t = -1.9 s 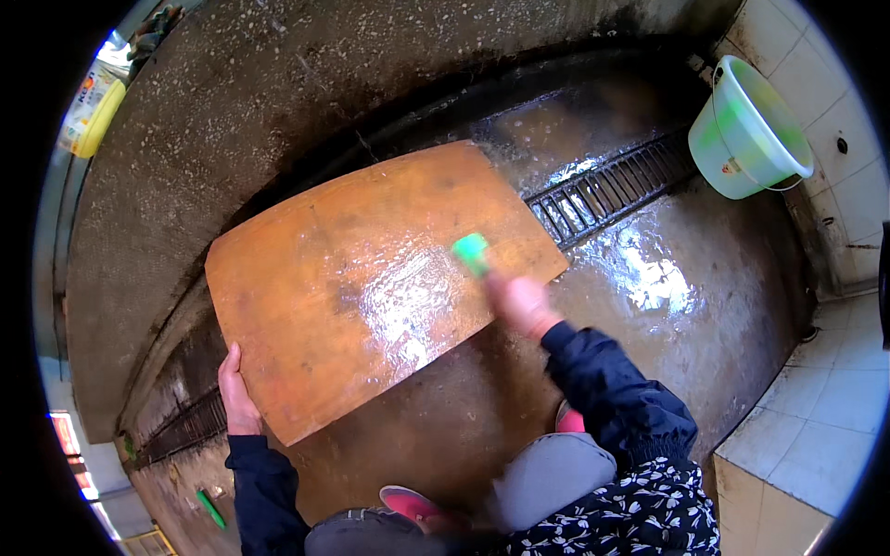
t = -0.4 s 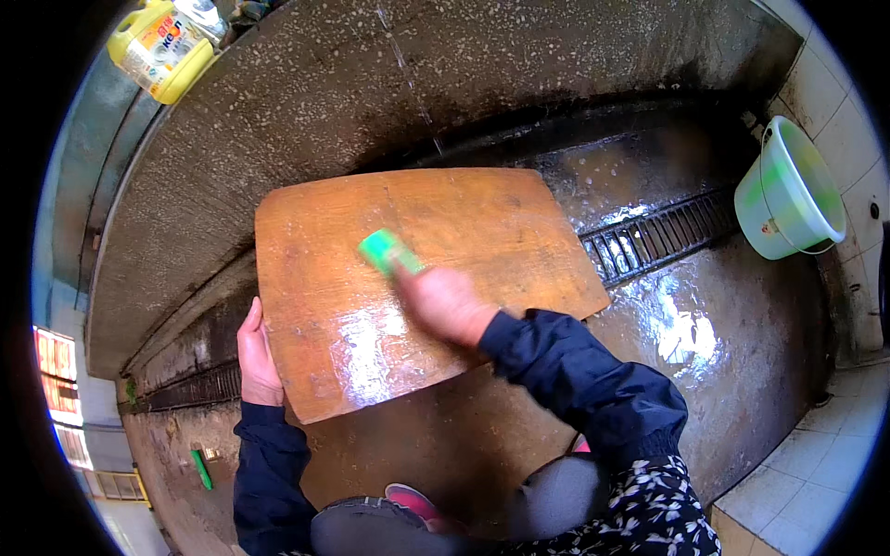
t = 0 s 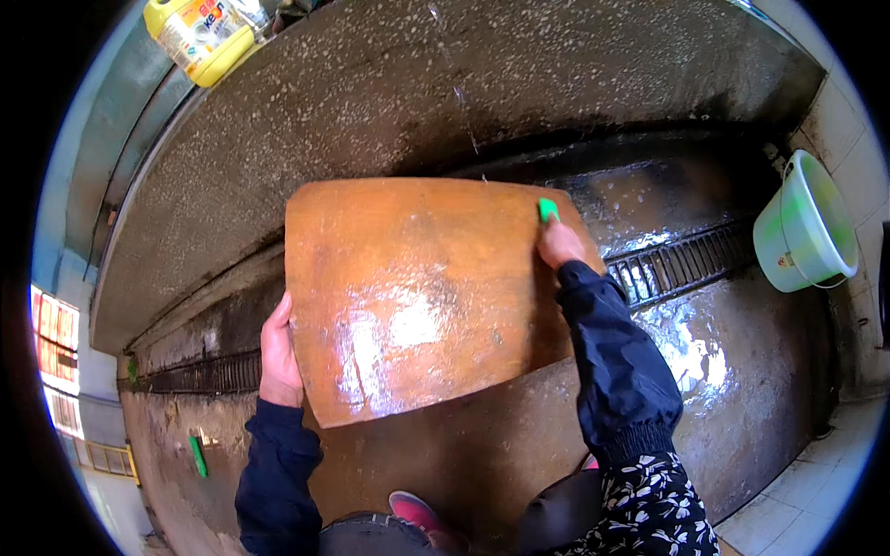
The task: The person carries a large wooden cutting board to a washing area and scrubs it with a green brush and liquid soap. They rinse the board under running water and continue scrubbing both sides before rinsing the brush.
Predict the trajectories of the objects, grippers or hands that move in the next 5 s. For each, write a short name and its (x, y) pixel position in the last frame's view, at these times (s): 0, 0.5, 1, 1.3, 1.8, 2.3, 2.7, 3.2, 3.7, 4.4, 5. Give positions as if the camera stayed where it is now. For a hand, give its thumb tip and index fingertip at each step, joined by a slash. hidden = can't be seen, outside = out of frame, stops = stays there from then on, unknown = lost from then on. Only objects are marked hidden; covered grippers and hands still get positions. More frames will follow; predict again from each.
large wooden cutting board: (431, 289) (429, 289) (441, 302) (444, 303) (446, 299) (435, 301) (412, 296) (415, 291) (422, 291) (432, 294) (449, 298)
green scrub brush with white bristles: (549, 215) (486, 218) (567, 316) (471, 357) (481, 304) (376, 290) (343, 231) (413, 240) (351, 303) (490, 217) (567, 263)
left hand: (295, 290)/(323, 279) (297, 287)/(329, 278) (297, 307)/(325, 300) (304, 311)/(323, 299) (306, 330)/(318, 316) (294, 329)/(320, 319) (280, 312)/(332, 298) (274, 311)/(330, 293) (296, 311)/(323, 300) (318, 319)/(329, 301) (323, 322)/(335, 309)
right hand: (544, 223)/(547, 219) (477, 247)/(475, 219) (557, 354)/(555, 322) (509, 377)/(499, 346) (513, 328)/(502, 300) (408, 301)/(404, 290) (358, 250)/(356, 228) (424, 284)/(410, 261) (377, 321)/(369, 303) (487, 202)/(482, 194) (568, 292)/(569, 280)

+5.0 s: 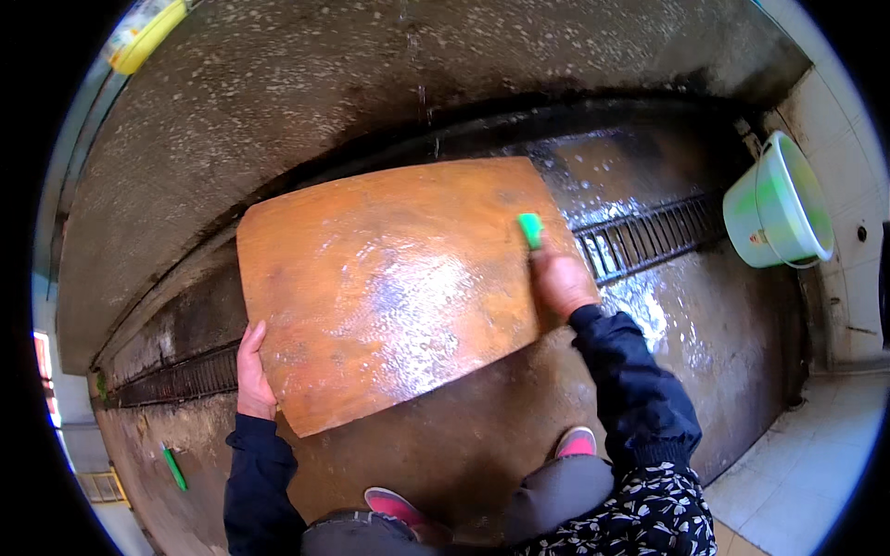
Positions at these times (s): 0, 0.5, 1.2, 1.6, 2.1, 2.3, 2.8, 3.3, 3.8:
large wooden cutting board: (403, 281) (421, 282) (419, 276) (412, 277) (369, 298) (366, 293) (321, 250) (336, 373) (304, 442)
green scrub brush with white bristles: (533, 235) (520, 310) (587, 280) (578, 273) (332, 211) (282, 144) hidden (294, 87) (421, 248)
left hand: (268, 322)/(280, 305) (273, 329)/(287, 321) (264, 324)/(279, 316) (262, 323)/(274, 315) (263, 372)/(268, 349) (272, 409)/(274, 382) (126, 463)/(122, 414) outside/(155, 532) outside
right hand: (534, 266)/(535, 253) (534, 343)/(532, 321) (577, 308)/(583, 291) (574, 299)/(582, 280) (373, 236)/(360, 198) (317, 170)/(308, 128) unknown

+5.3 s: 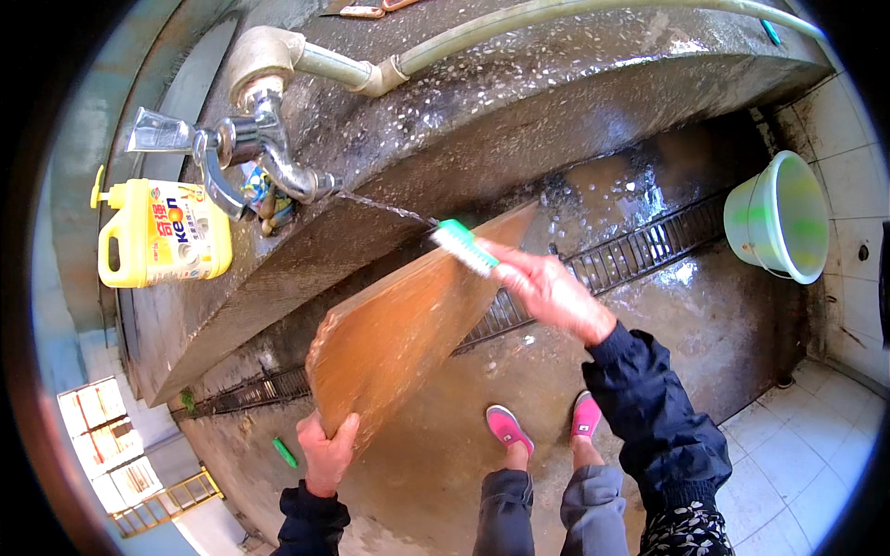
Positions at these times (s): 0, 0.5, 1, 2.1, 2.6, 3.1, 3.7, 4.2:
large wooden cutting board: (398, 328) (399, 342) (422, 374) (483, 349) (455, 356) (456, 340) (437, 353) (467, 354)
green scrub brush with white bristles: (469, 249) (437, 279) (540, 202) (613, 348) (555, 359) (579, 303) (520, 310) (429, 251)
left hand: (352, 417)/(346, 407) (344, 442)/(330, 419) (358, 484)/(332, 463) (398, 428)/(387, 393) (420, 433)/(417, 409) (419, 436)/(411, 410) (442, 439)/(433, 418) (404, 380)/(389, 343)
right hand: (503, 270)/(491, 244) (475, 297)/(458, 269) (547, 214)/(550, 204) (587, 365)/(596, 336) (560, 380)/(569, 349) (567, 324)/(567, 309) (530, 320)/(530, 304) (449, 280)/(438, 252)

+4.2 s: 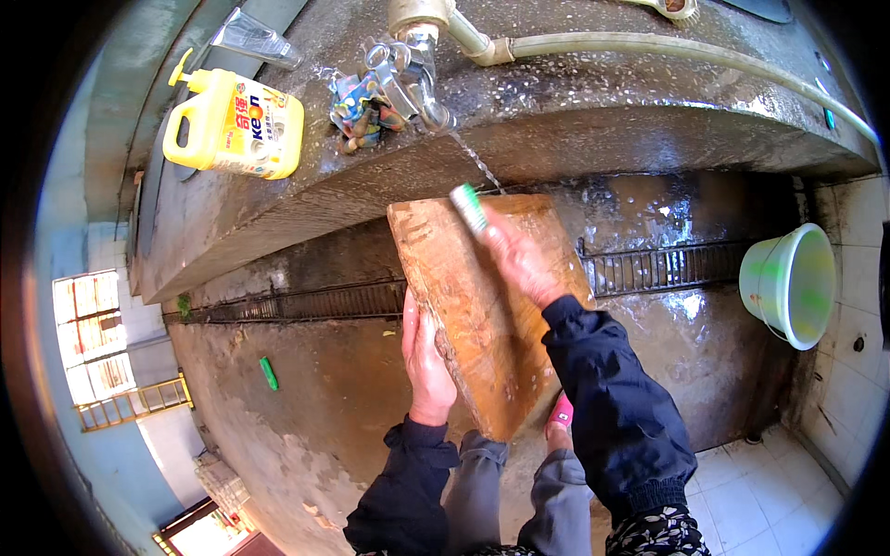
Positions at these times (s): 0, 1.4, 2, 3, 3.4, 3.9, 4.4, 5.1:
large wooden cutting board: (487, 306) (503, 273) (500, 272) (468, 291) (494, 278) (503, 271) (507, 280) (496, 284)
green scrub brush with white bristles: (473, 213) (457, 226) (515, 204) (568, 218) (537, 243) (495, 206) (529, 264) (486, 298)
left hand: (427, 315)/(420, 282) (473, 300)/(437, 253) (444, 296)/(402, 262) (373, 328)/(347, 314) (421, 303)/(390, 278) (462, 300)/(415, 263) (449, 292)/(412, 257) (419, 296)/(395, 270)
right hand: (484, 241)/(479, 216) (484, 249)/(483, 217) (506, 232)/(505, 212) (558, 228)/(559, 223) (545, 270)/(539, 269) (505, 238)/(502, 210) (537, 292)/(534, 282) (518, 297)/(513, 292)

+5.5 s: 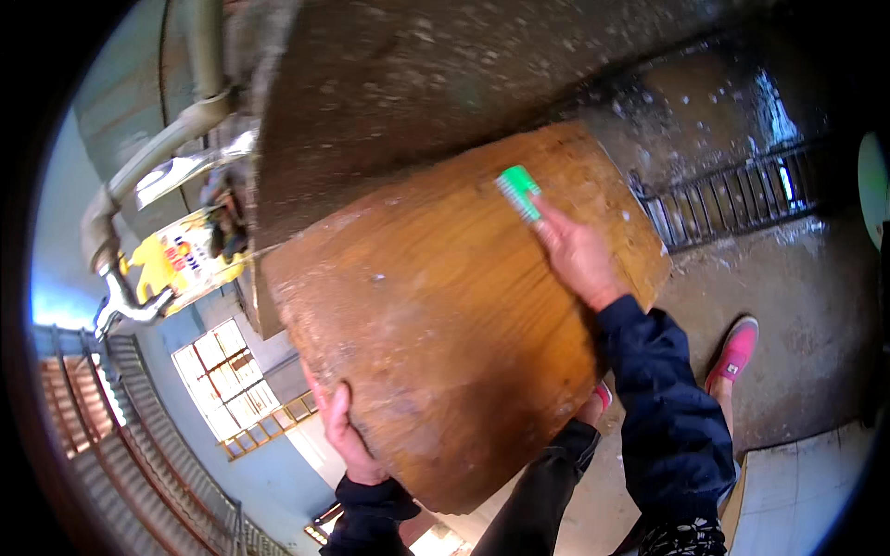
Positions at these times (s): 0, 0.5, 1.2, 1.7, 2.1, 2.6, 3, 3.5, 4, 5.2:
large wooden cutting board: (452, 309) (447, 326) (465, 314) (490, 305) (497, 294) (509, 288) (505, 287) (499, 294) (495, 308) (433, 360)
green scrub brush with white bristles: (524, 196) (370, 260) (484, 312) (552, 315) (666, 251) (653, 271) (631, 217) (542, 197) (460, 234) (302, 233)
left hand: (337, 389)/(325, 348) (351, 384)/(329, 343) (341, 384)/(334, 349) (353, 390)/(357, 359) (352, 407)/(351, 375) (352, 388)/(369, 364) (354, 395)/(369, 369) (355, 396)/(374, 369) (369, 402)/(393, 375) (376, 376)/(415, 345)
right hand: (534, 224)/(532, 199) (411, 293)/(382, 266) (518, 334)/(505, 303) (584, 334)/(577, 311) (666, 284)/(668, 265) (652, 298)/(653, 279) (623, 248)/(625, 231) (554, 223)/(550, 208) (499, 268)/(475, 238) (345, 272)/(327, 230)

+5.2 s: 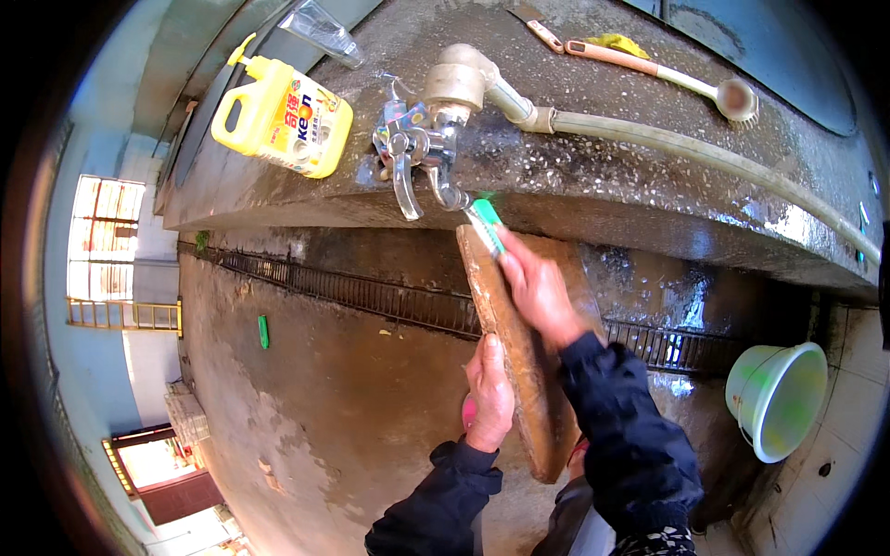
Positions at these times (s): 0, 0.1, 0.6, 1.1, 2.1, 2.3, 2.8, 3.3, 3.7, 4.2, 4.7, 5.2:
large wooden cutting board: (531, 341) (535, 343) (543, 339) (533, 344) (576, 320) (593, 329) (536, 354) (478, 345) (460, 359) (458, 353) (454, 358) (470, 337)
green scrub brush with white bristles: (488, 229) (484, 234) (478, 246) (468, 249) (618, 358) (623, 373) (555, 341) (474, 284) (528, 339) (465, 388) (448, 379) (443, 364)
left hand: (487, 336)/(510, 329) (490, 337)/(513, 332) (486, 323)/(506, 314) (483, 322)/(501, 309) (543, 349)/(580, 304) (552, 326)/(594, 300) (489, 351)/(476, 332) (403, 360)/(404, 350) (390, 379)/(394, 374) (402, 393)/(404, 385) (419, 417)/(418, 399) (416, 393)/(419, 378)
right hand: (508, 272)/(504, 241) (508, 268)/(502, 241) (501, 275)/(491, 246) (498, 280)/(486, 236) (627, 421)/(640, 352) (630, 427)/(638, 361) (620, 365)/(549, 324) (518, 319)/(490, 267) (532, 374)/(548, 325) (479, 416)/(478, 381) (465, 404)/(460, 379) (458, 388)/(455, 360)

